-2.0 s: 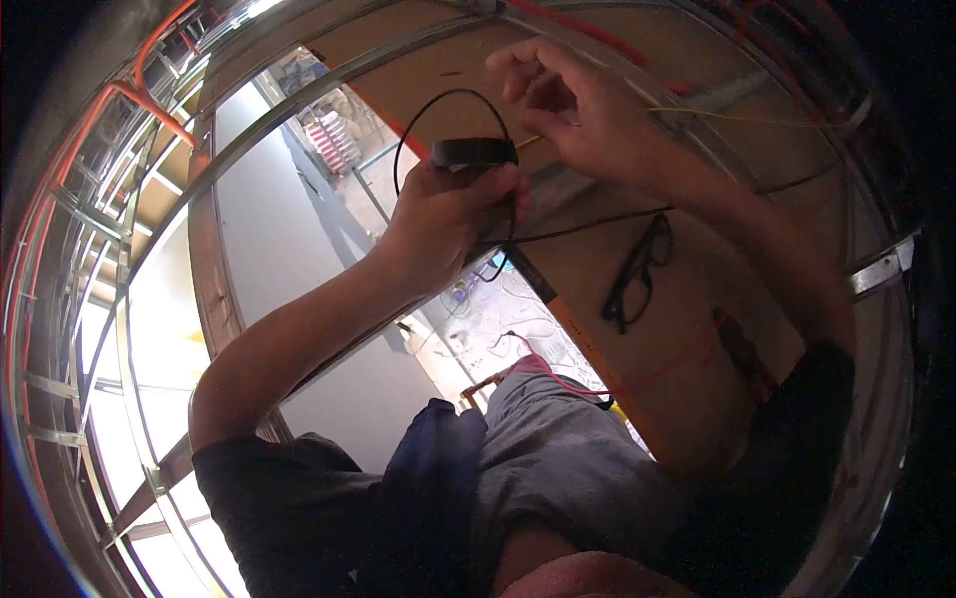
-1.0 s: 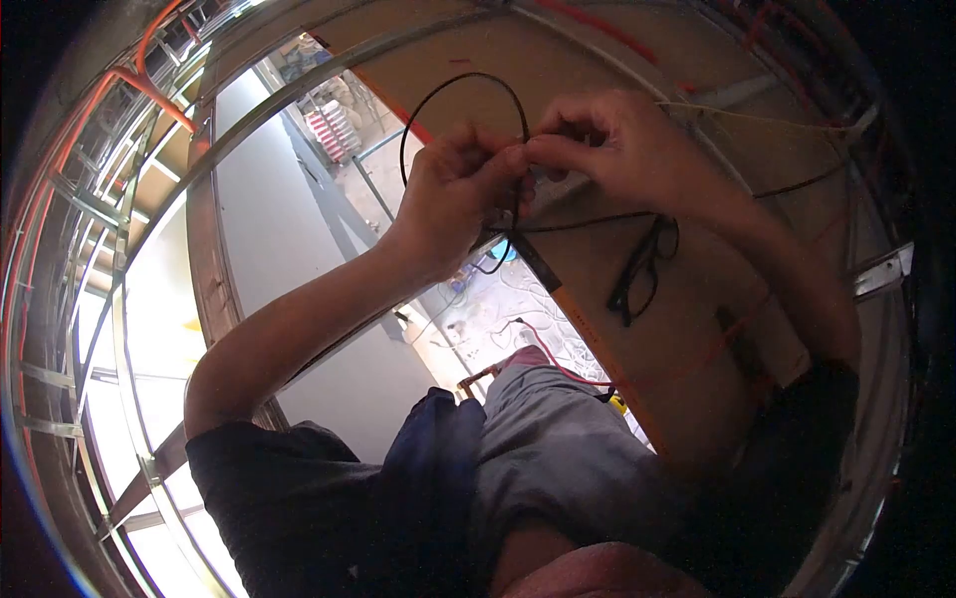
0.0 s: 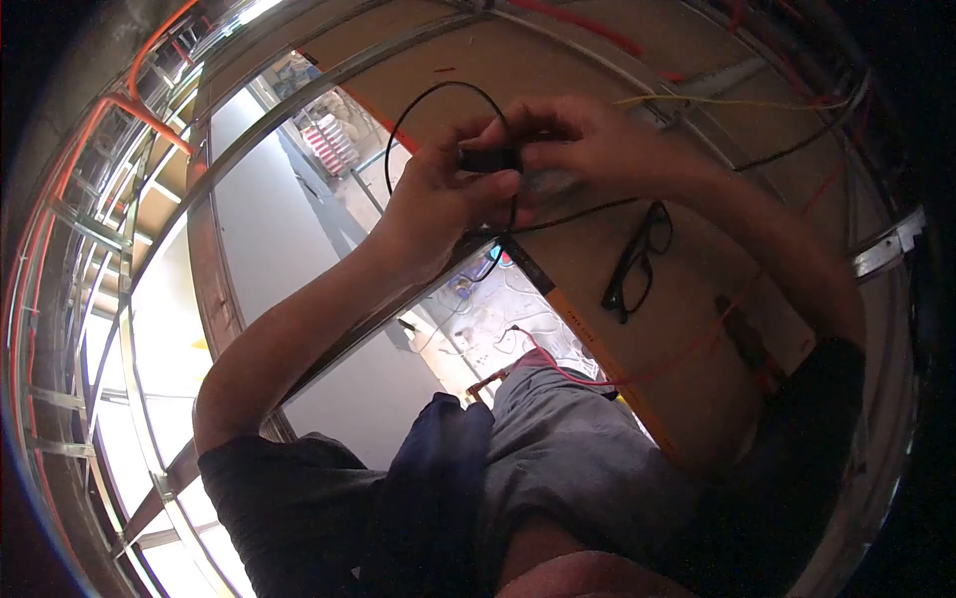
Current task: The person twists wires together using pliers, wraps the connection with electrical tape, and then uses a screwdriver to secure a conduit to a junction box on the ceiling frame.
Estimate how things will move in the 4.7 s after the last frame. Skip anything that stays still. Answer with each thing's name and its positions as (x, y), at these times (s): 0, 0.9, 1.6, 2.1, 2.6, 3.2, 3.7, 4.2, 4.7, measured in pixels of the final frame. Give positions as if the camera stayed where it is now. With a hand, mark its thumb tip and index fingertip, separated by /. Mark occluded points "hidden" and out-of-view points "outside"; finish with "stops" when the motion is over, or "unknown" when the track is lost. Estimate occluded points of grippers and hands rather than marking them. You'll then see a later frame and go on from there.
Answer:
black electrical tape roll: (490, 158) (570, 181) (560, 168) (568, 169) (570, 149) (495, 166) (496, 174) (549, 213) (563, 194)
black wire: (503, 126) (536, 117) (520, 136) (525, 143) (533, 147) (520, 139) (537, 128) (549, 114) (512, 121)
left hand: (514, 179)/(501, 131) (540, 221)/(514, 131) (513, 174)/(520, 164) (514, 179)/(522, 170) (527, 194)/(527, 175) (519, 187)/(502, 131) (524, 195)/(509, 163) (543, 220)/(520, 139) (532, 182)/(526, 164)
right hand: (521, 164)/(485, 144) (535, 143)/(542, 145) (519, 189)/(522, 160) (544, 195)/(526, 171) (558, 192)/(542, 173) (530, 170)/(492, 122) (535, 158)/(527, 130) (543, 143)/(540, 117) (517, 147)/(515, 109)

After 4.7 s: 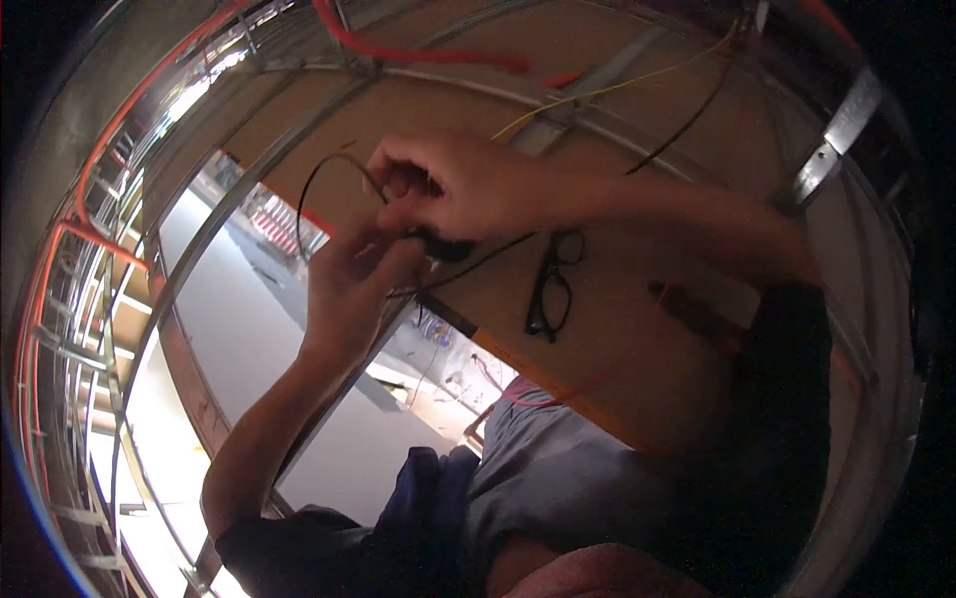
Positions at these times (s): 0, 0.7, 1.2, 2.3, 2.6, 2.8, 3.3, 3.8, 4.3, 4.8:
black electrical tape roll: (442, 245) (465, 223) (440, 196) (373, 229) (378, 239) (455, 242) (432, 242) (443, 231) (437, 199) (391, 229)
black wire: (381, 194) (411, 230) (407, 217) (402, 181) (412, 171) (406, 174) (385, 197) (396, 221) (404, 221) (398, 213)
left hand: (412, 243)/(408, 226) (424, 247)/(421, 225) (410, 252)/(411, 216) (399, 250)/(380, 207) (413, 266)/(372, 199) (423, 279)/(391, 200) (394, 240)/(398, 223) (405, 244)/(408, 233) (403, 237)/(404, 217) (404, 243)/(389, 196)
right hand: (388, 218)/(380, 183) (444, 257)/(434, 229) (432, 230)/(409, 209) (403, 217)/(399, 198) (412, 204)/(411, 185) (410, 203)/(404, 185) (392, 222)/(383, 193) (414, 248)/(402, 217) (426, 240)/(412, 211) (417, 227)/(374, 201)

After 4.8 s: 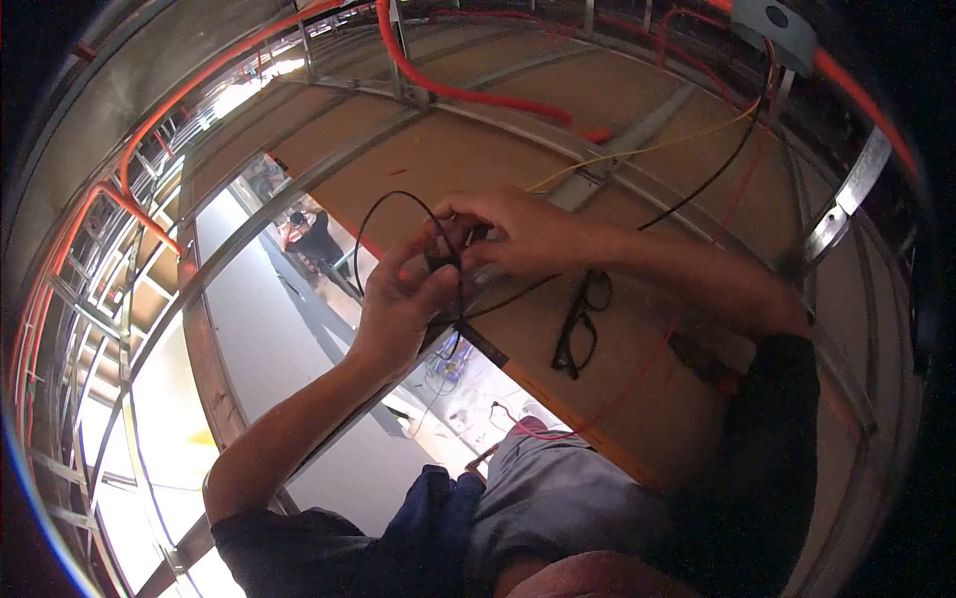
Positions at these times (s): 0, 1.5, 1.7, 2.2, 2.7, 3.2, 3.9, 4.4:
black electrical tape roll: (442, 260) (479, 287) (480, 290) (484, 294) (484, 288) (485, 243) (496, 234) (491, 107)
black wire: (450, 247) (449, 227) (448, 232) (444, 239) (440, 253) (439, 253) (445, 236) (446, 108)
left hand: (453, 274)/(442, 230) (444, 257)/(453, 234) (440, 255)/(461, 250) (443, 263)/(464, 258) (440, 264)/(447, 270) (441, 262)/(444, 274) (461, 251)/(452, 258) (470, 112)/(474, 126)
right hand: (466, 262)/(430, 232) (455, 250)/(441, 216) (452, 253)/(435, 217) (452, 256)/(432, 225) (440, 300)/(454, 261) (463, 277)/(444, 248) (471, 259)/(459, 239) (479, 120)/(471, 108)

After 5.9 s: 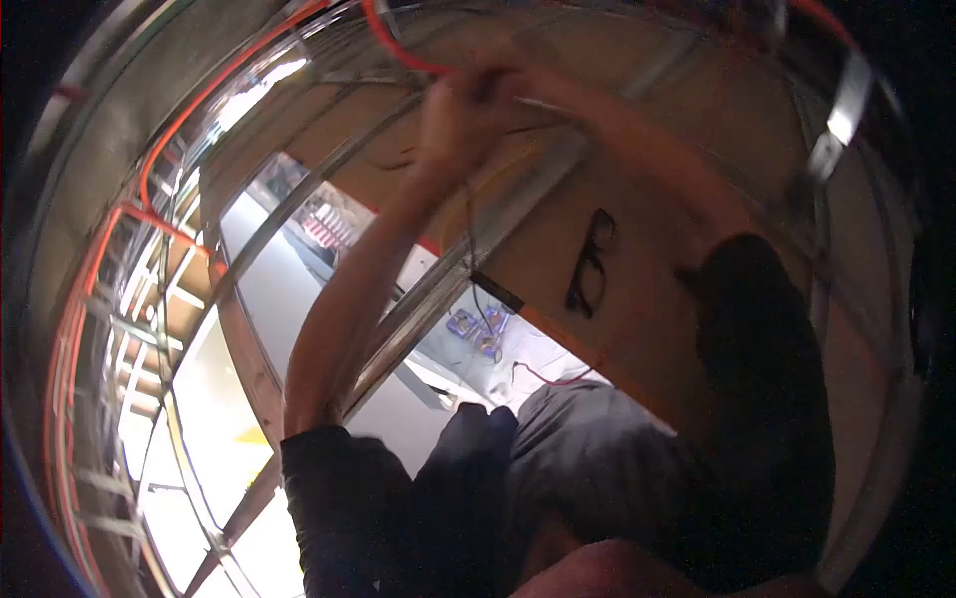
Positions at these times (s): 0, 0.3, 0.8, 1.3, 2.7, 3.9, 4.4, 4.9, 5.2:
black wire: (469, 202) (493, 61) (486, 84) (471, 85) (474, 85) (470, 83) (471, 75) (534, 119) (537, 123)
left hand: (518, 51)/(511, 68) (509, 68)/(501, 84) (479, 86)/(491, 93) (471, 90)/(480, 96) (470, 93)/(484, 102) (499, 109)/(499, 125) (519, 121)/(511, 140) (555, 128)/(545, 151) (557, 132)/(545, 154)
right hand: (478, 47)/(477, 51) (495, 104)/(497, 98) (497, 145)/(470, 119) (466, 72)/(450, 68) (465, 76)/(458, 62) (473, 95)/(477, 83) (505, 105)/(521, 88) (769, 326)/(724, 327) (756, 376)/(714, 368)

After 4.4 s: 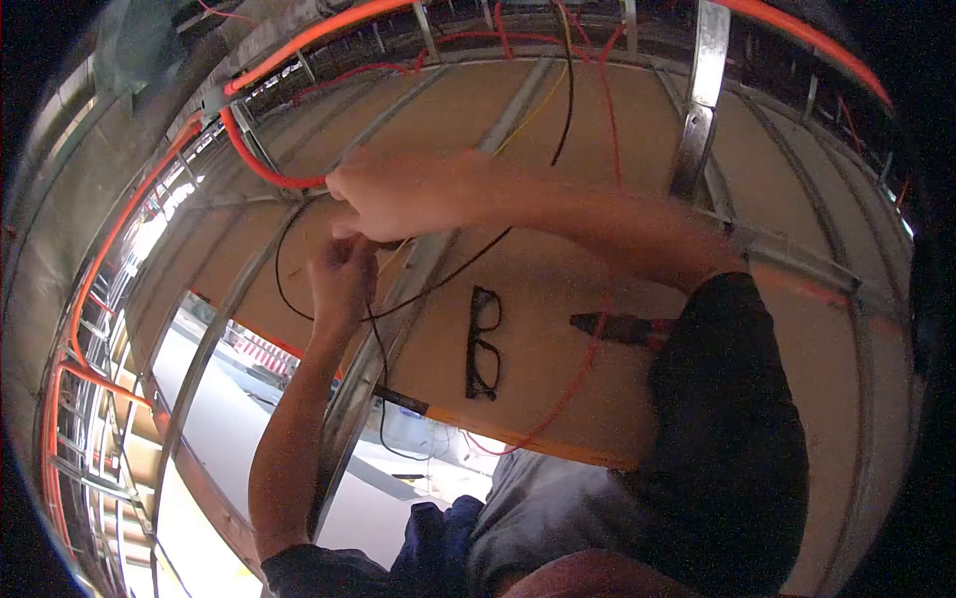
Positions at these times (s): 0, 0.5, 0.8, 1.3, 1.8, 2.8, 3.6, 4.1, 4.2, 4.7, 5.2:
black wire: (314, 200) (383, 224) (387, 226) (387, 225) (375, 225) (525, 344) (561, 268) stops
yellow wire: (511, 136) (511, 136) (511, 136) (511, 136) (511, 136) (511, 136) (511, 136) (400, 224) (425, 217) (430, 257) (454, 296)
left hand: (371, 230)/(370, 251) (400, 231)/(400, 255) (405, 232)/(401, 257) (407, 230)/(407, 254) (387, 235)/(406, 235) (378, 542)/(397, 536) (411, 248)/(408, 219) (409, 230)/(411, 205) (381, 222)/(380, 202) (307, 218)/(299, 202) (284, 201)/(286, 207)
right hand: (343, 229)/(356, 203) (588, 446)/(539, 455) (617, 466)/(567, 468) (587, 6)/(592, 36) (585, 119)/(587, 68) (559, 360)/(565, 320) (627, 97)/(615, 73) (573, 64)/(570, 42) (591, 55)/(577, 40) (560, 28)/outside (572, 21)/outside

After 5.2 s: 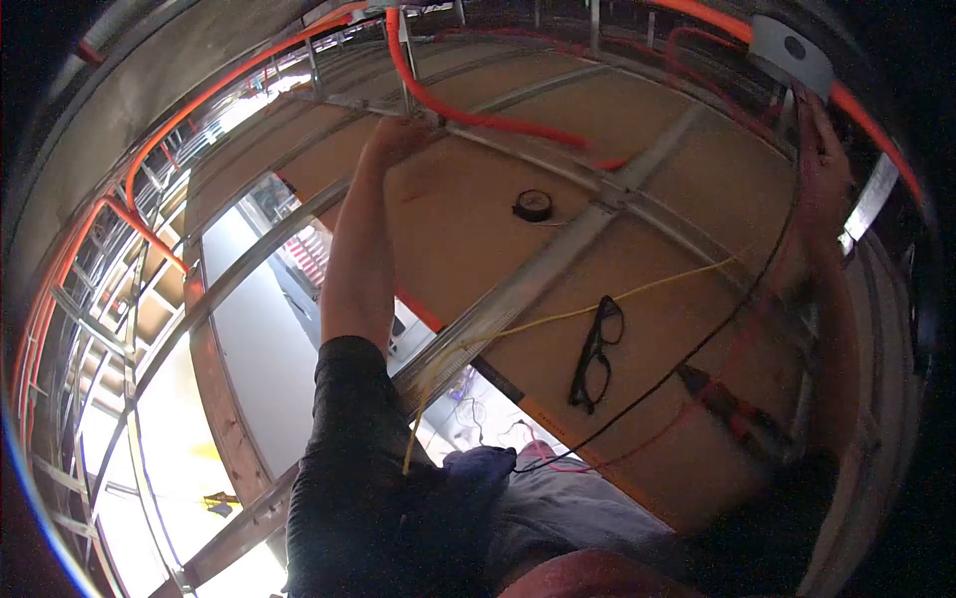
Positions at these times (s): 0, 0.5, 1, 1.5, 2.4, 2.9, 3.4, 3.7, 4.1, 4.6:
yellow wire: (612, 302) (605, 294) (491, 294) stops
left hand: (428, 123)/(426, 130) (413, 138)/(412, 143) (417, 147)/(412, 151) (422, 154)/(414, 152) (429, 159)/(420, 152) (418, 177)/(413, 168) (387, 194)/(390, 185) unknown
right hand: (806, 114)/(806, 92) (797, 139)/(799, 106) (852, 198)/(852, 185) (656, 268)/(624, 227) (548, 215)/(550, 200) (531, 237)/(536, 236) (502, 381)/(498, 365) (668, 469)/(688, 442) (707, 529)/(726, 534) (647, 586)/(656, 589)

